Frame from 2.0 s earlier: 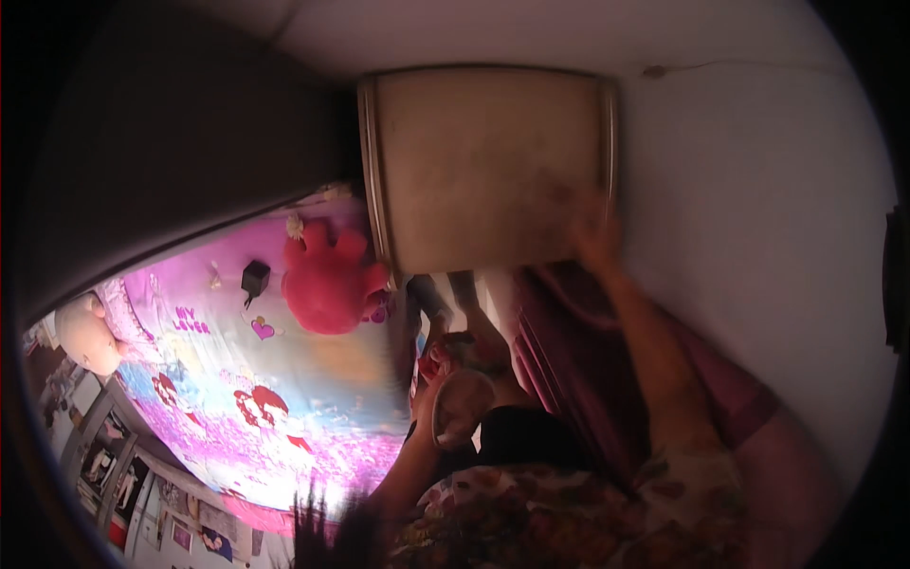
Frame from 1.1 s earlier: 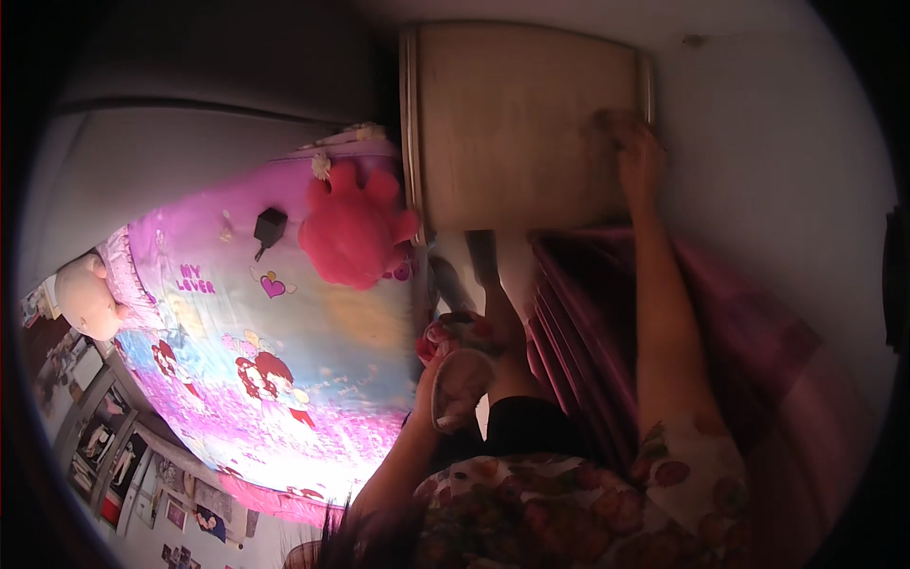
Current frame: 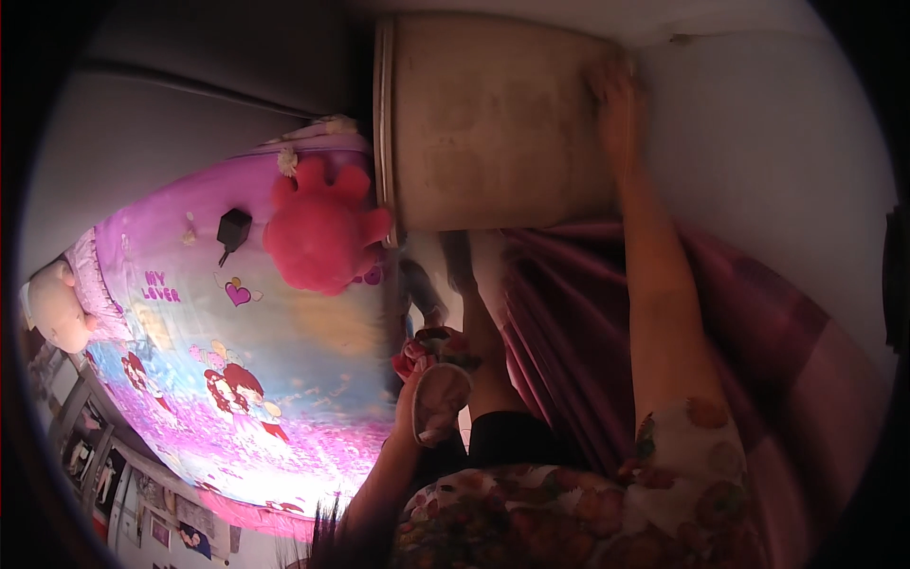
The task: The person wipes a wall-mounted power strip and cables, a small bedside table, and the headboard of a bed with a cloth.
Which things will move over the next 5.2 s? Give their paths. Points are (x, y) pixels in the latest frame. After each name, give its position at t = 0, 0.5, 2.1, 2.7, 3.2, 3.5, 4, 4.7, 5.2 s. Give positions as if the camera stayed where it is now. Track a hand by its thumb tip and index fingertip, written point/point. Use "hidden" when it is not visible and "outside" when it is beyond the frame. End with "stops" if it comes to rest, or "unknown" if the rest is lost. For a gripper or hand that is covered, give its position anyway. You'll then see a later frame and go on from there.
pinkish-brown cloth: (603, 74) (554, 86) (407, 207) (391, 331) (317, 288) (365, 265) (409, 294) (431, 303) (413, 324)
pinkish-brown cloth: (441, 403) (436, 402) (442, 425) (445, 388) (500, 280) (452, 318) (457, 355) (469, 349) (455, 363)
red multicolored cloth: (431, 351) (423, 349) (421, 378) (398, 326) (366, 245) (420, 233) (510, 178) (580, 68) (436, 35)
left hand: (416, 364)/(444, 362) (406, 364)/(442, 363) (427, 387)/(445, 394) (385, 352)/(441, 335) (315, 317)/(351, 254) (349, 303)/(403, 265) (411, 323)/(449, 308) (443, 349)/(455, 335) (433, 364)/(452, 353)
right hand: (598, 112)/(593, 89) (576, 117)/(580, 95) (428, 237)/(418, 226) (471, 365)/(481, 313) (546, 292)/(538, 250) (480, 365)/(465, 313) (561, 145)/(565, 138) (574, 79)/(574, 57) (466, 24)/(464, 26)

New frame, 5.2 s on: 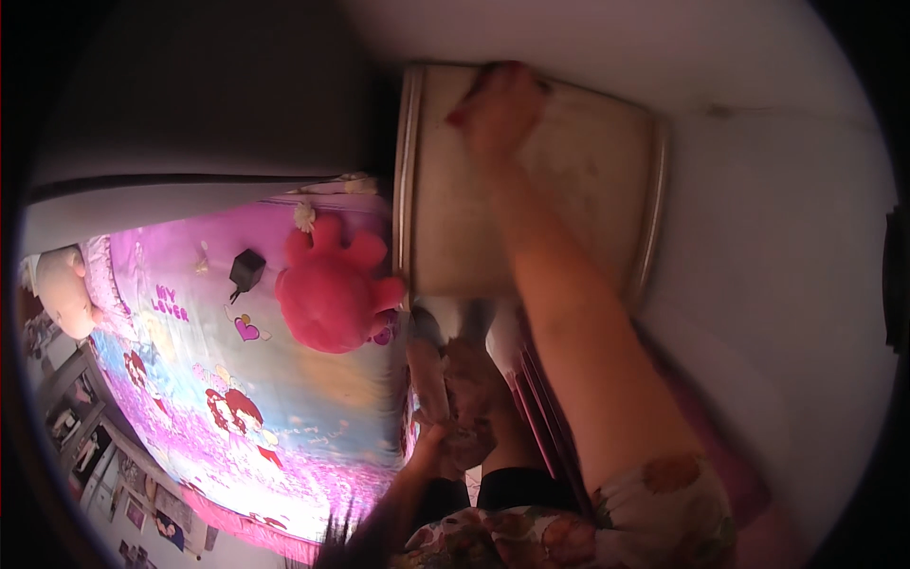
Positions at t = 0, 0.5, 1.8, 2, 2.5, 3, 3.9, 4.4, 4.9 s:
pinkish-brown cloth: (434, 381) (457, 392) (465, 384) (467, 391) (473, 388) (464, 392) (447, 411) stops
pinkish-brown cloth: (469, 424) (487, 440) (493, 428) (494, 433) (495, 431) (490, 438) (467, 451) stops
red multicolored cloth: (491, 88) (447, 291) (547, 143) (526, 217) (604, 210) (586, 360) (434, 251) (527, 272) (609, 248)
left hand: (448, 423)/(467, 413) (469, 436)/(482, 422) (465, 428)/(470, 414) (474, 429)/(479, 416) (464, 434)/(474, 427) (462, 432)/(466, 416) (447, 442)/(450, 424) stops
right hand: (522, 79)/(520, 81) (444, 302)/(439, 290) (526, 178)/(524, 169) (532, 246)/(527, 231) (603, 210)/(606, 193) (597, 335)/(597, 321) (459, 266)/(453, 255) (553, 283)/(547, 273) (511, 252)/(513, 256)

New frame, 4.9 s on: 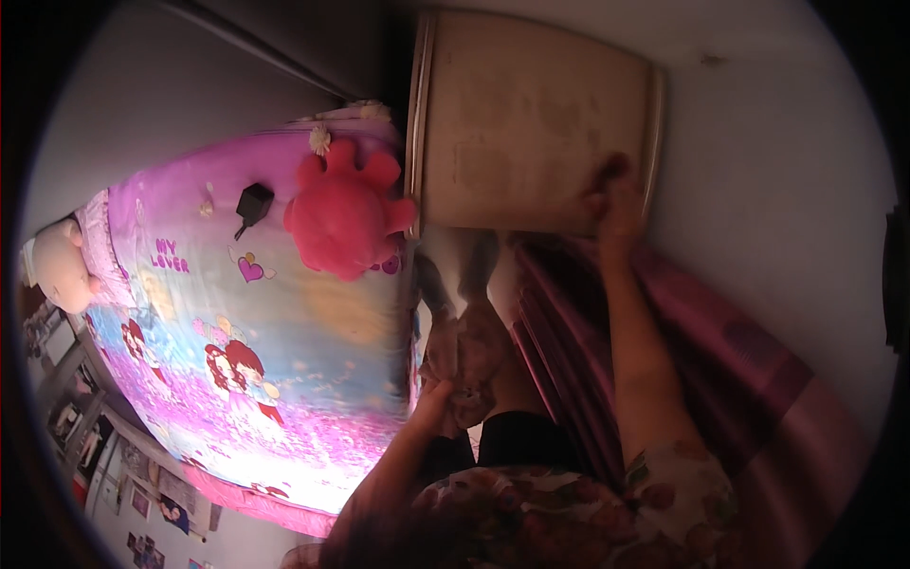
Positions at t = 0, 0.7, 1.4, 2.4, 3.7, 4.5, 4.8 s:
pinkish-brown cloth: (452, 346) (461, 340) hidden (557, 160) (470, 52) (470, 154) (465, 57)
pinkish-brown cloth: (473, 390) (481, 390) (474, 362) hidden hidden hidden hidden
red multicolored cloth: (607, 182) (447, 186) (451, 274) (499, 346) (506, 372) (505, 379) (512, 370)
left hand: (454, 381)/(454, 364) (462, 379)/(460, 362) (454, 312)/(474, 307) (488, 368)/(497, 342) (499, 392)/(507, 377) (500, 399)/(506, 388) (499, 388)/(505, 375)
right hand: (512, 185)/(513, 190) (450, 215)/(439, 197) (474, 310)/(461, 292) (529, 177)/(551, 146) (464, 76)/(468, 51) (477, 161)/(476, 142) (465, 77)/(470, 62)

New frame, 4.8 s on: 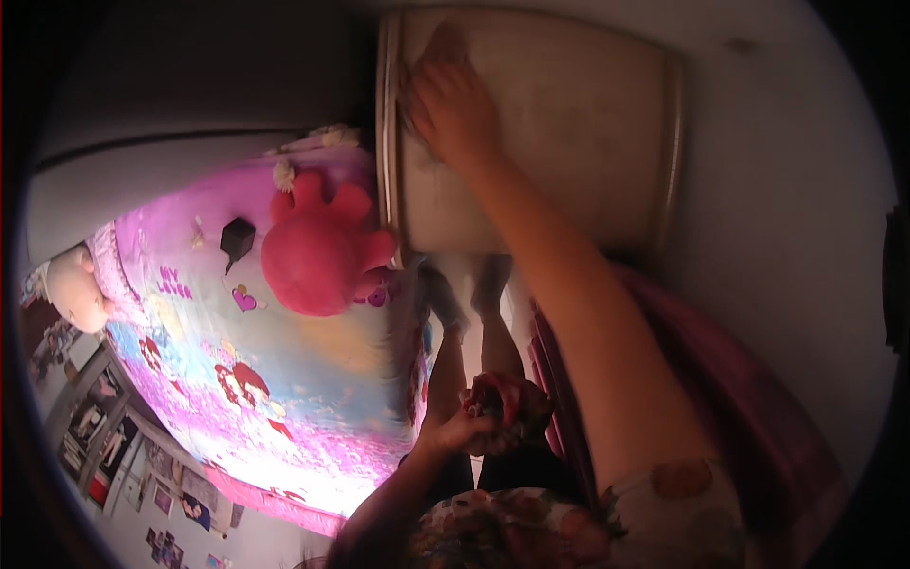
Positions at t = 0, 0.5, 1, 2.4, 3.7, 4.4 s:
pinkish-brown cloth: (438, 64) (609, 67) (603, 85) (521, 140) hidden (484, 357)
red multicolored cloth: (508, 408) (509, 407) (514, 406) (493, 404) (446, 355) (613, 159)
left hand: (492, 428)/(501, 412) (495, 426)/(506, 404) (498, 424)/(510, 410) (484, 422)/(497, 410) (431, 377)/(455, 355) (451, 372)/(467, 362)
right hand: (441, 88)/(444, 69) (601, 86)/(616, 61) (585, 106)/(596, 84) (523, 151)/(528, 134) (460, 325)/(441, 311) (609, 143)/(637, 129)

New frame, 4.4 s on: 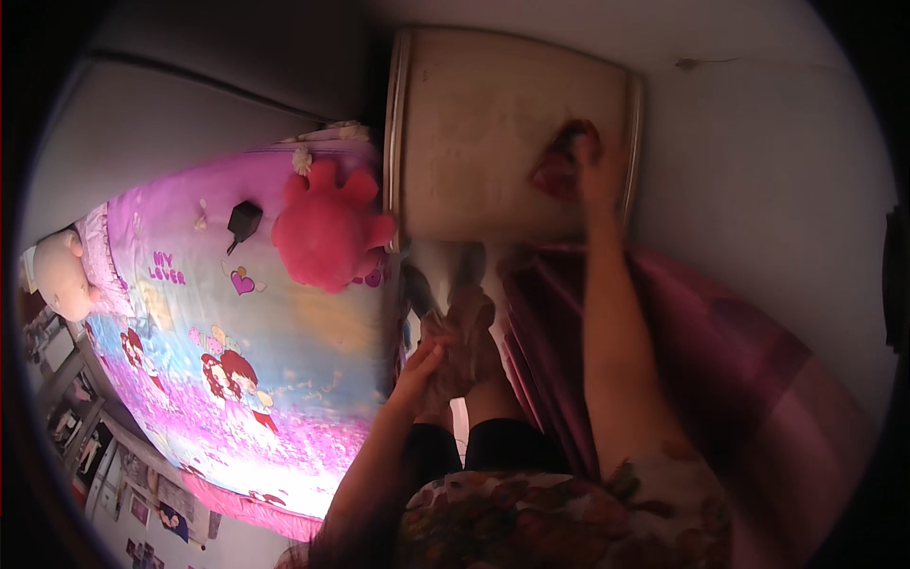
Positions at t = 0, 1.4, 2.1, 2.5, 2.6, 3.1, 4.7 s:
pinkish-brown cloth: (458, 334) (463, 360) hidden hidden hidden hidden hidden
red multicolored cloth: (564, 159) (566, 149) (411, 399) (393, 414) (399, 406) (411, 389) (422, 380)
pink octopus plush toy: (328, 230) (328, 230) (306, 234) (448, 163) (532, 117) stops
left hand: (430, 348)/(442, 341) (454, 367)/(463, 362) (399, 408)/(400, 395) (386, 416)/(389, 407) (390, 408)/(394, 399) (407, 395)/(395, 370) (418, 393)/(403, 365)
right hand: (560, 146)/(585, 133) (570, 162)/(578, 136) (332, 275)/(302, 226) (483, 173)/(503, 122) (552, 128)/(578, 92) (309, 173)/(306, 159) (375, 186)/(385, 173)

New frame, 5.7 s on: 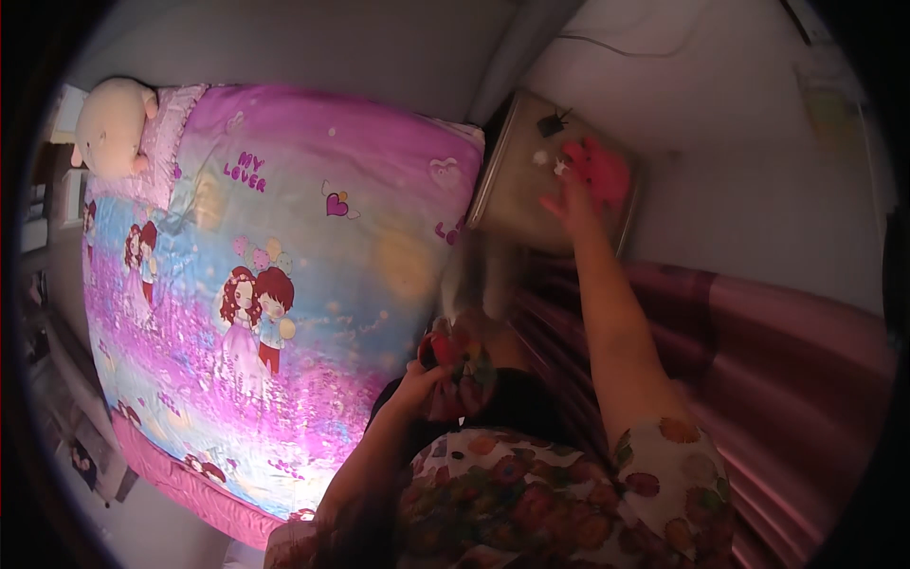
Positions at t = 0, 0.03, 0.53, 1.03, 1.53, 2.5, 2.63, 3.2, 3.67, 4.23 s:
pinkish-brown cloth: hidden hidden hidden (538, 425) (511, 405) (499, 492) (484, 519) (432, 439) (577, 254) (594, 209)
red multicolored cloth: (458, 364) (459, 367) (471, 376) (478, 465) (472, 484) (395, 534) (375, 544) (265, 405) hidden hidden
left hand: (449, 368)/(451, 355) (450, 368)/(452, 356) (466, 381)/(467, 370) (463, 471)/(472, 446) (465, 494)/(473, 466) (362, 541)/(383, 517) (328, 551)/(359, 526) (231, 436)/(241, 363) unknown
right hand: (568, 180)/(562, 181) (562, 188)/(555, 189) (509, 345)/(503, 340) (552, 413)/(535, 404) (536, 400)/(514, 389) (529, 494)/(523, 471) (498, 524)/(486, 495) (468, 427)/(450, 399) (597, 257)/(577, 223) (615, 209)/(594, 178)

